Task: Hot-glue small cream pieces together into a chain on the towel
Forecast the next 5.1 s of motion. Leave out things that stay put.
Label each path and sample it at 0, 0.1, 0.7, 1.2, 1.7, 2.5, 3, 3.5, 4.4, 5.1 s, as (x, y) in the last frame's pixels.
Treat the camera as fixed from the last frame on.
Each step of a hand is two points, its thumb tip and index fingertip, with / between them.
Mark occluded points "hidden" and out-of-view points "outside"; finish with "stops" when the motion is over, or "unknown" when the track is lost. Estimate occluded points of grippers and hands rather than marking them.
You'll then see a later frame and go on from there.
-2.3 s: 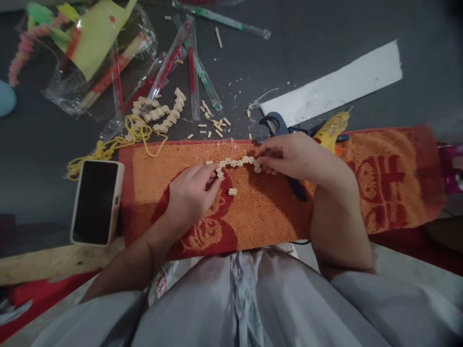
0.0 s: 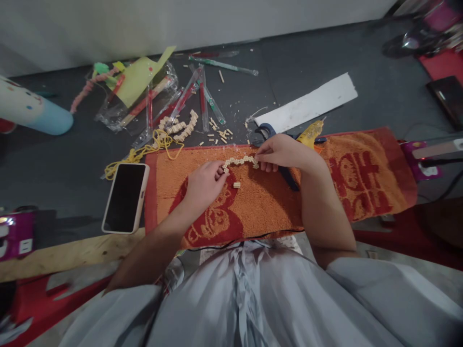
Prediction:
right hand: (254, 159)/(257, 168) (254, 159)/(257, 168) (254, 160)/(258, 169) (255, 161)/(258, 169) (254, 161)/(259, 169) (257, 161)/(259, 170) (256, 161)/(257, 171) (260, 164)/(257, 169) (263, 169)/(263, 172) (262, 170)/(261, 166)

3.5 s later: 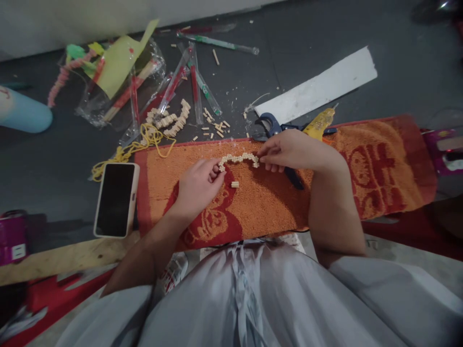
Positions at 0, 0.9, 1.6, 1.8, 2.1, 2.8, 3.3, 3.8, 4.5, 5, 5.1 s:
left hand: (220, 173)/(222, 163) (220, 173)/(222, 163) (220, 172)/(222, 163) (220, 172)/(222, 163) (220, 172)/(222, 163) (220, 173)/(222, 163) (221, 173)/(221, 163) (220, 174)/(223, 162) (217, 175)/(219, 165) (220, 174)/(214, 168) (221, 174)/(215, 168)
right hand: (260, 161)/(257, 167) (263, 166)/(263, 169) (262, 167)/(261, 162) (262, 168)/(258, 161) (262, 168)/(257, 160) (263, 166)/(256, 159) (260, 164)/(256, 151) (236, 173)/(236, 172) (232, 170)/(229, 169) (264, 142)/(239, 145) (264, 144)/(238, 144)

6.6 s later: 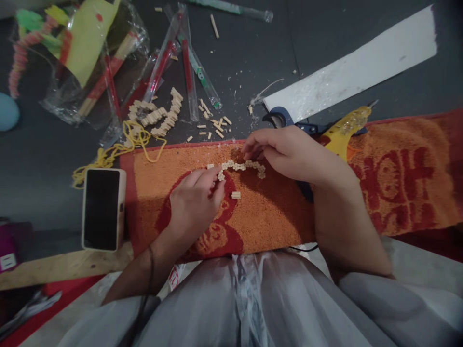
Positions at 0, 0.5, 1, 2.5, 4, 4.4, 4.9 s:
right hand: (269, 152)/(244, 157) (264, 152)/(244, 157) (252, 161)/(242, 156) stops

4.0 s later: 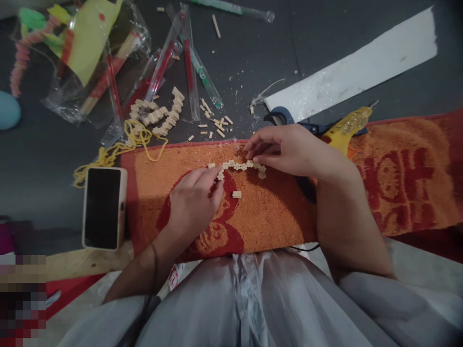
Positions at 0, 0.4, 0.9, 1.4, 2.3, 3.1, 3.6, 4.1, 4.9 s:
yellow hot glue gun: (342, 134) (342, 134) (342, 134) (342, 134) (342, 134) (342, 134) (342, 134) (342, 134) (338, 145)
small cream stick bundle: (221, 176) (220, 176) (220, 176) (220, 176) (220, 176) (220, 176) (220, 176) (221, 177) (232, 195)
left hand: (217, 180)/(221, 167) (217, 180)/(221, 167) (216, 179)/(221, 166) (216, 179)/(221, 166) (216, 179)/(221, 166) (216, 179)/(220, 166) (217, 178)/(221, 167) (216, 182)/(221, 169) (226, 198)/(232, 200)
right hand: (255, 160)/(244, 155) (256, 159)/(245, 156) (255, 160)/(244, 156) (256, 160)/(245, 156) (255, 161)/(245, 156) (256, 160)/(245, 156) (257, 159)/(245, 155) (257, 156)/(247, 153) (343, 167)/(340, 152)

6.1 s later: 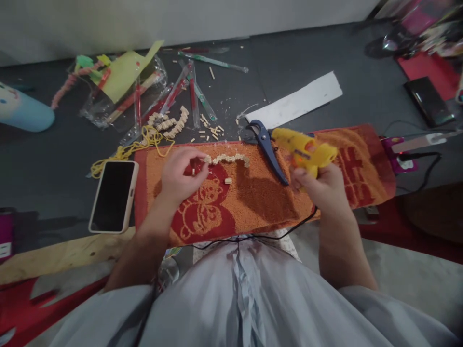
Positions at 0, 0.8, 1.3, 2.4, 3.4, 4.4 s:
yellow hot glue gun: (307, 152) (232, 191) (232, 190) (232, 191) (286, 168) (284, 142)
small cream stick bundle: (208, 159) (204, 156) (204, 156) (205, 157) (208, 162) (214, 168)
left hand: (204, 162)/(205, 159) (201, 159)/(202, 154) (202, 160)/(203, 156) (202, 161)/(204, 158) (204, 170)/(206, 164) (211, 174)/(211, 167)
right hand: (292, 166)/(286, 167) (233, 204)/(243, 197) (233, 202)/(244, 198) (233, 202)/(241, 195) (284, 181)/(293, 167) (241, 161)/(231, 152)

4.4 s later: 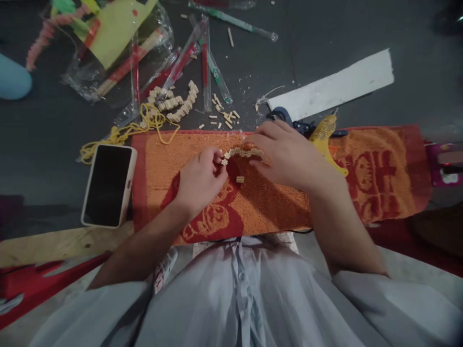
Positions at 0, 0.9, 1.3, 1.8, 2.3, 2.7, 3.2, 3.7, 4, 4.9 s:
curved chain of cream pieces: (245, 153) (240, 153) (240, 154) (240, 154) (241, 153) (242, 152) (245, 148) (244, 148) (246, 153) (248, 164)
small cream stick bundle: (224, 162) (224, 161) (224, 162) (224, 162) (224, 162) (224, 159) (224, 151) (221, 150) (225, 157) (228, 156)
left hand: (220, 168)/(220, 160) (220, 166)/(220, 158) (220, 167)/(220, 158) (221, 167)/(220, 159) (221, 167)/(220, 159) (220, 166)/(220, 156) (221, 156)/(222, 154) (218, 154)/(220, 151) (219, 163)/(224, 157) (224, 159)/(228, 153)
right hand: (258, 157)/(247, 145) (251, 155)/(233, 151) (252, 156)/(234, 153) (252, 156)/(234, 154) (251, 156)/(234, 155) (251, 156)/(234, 153) (243, 153)/(231, 145) (238, 155)/(229, 142) (241, 152)/(231, 145) (235, 151)/(233, 155)

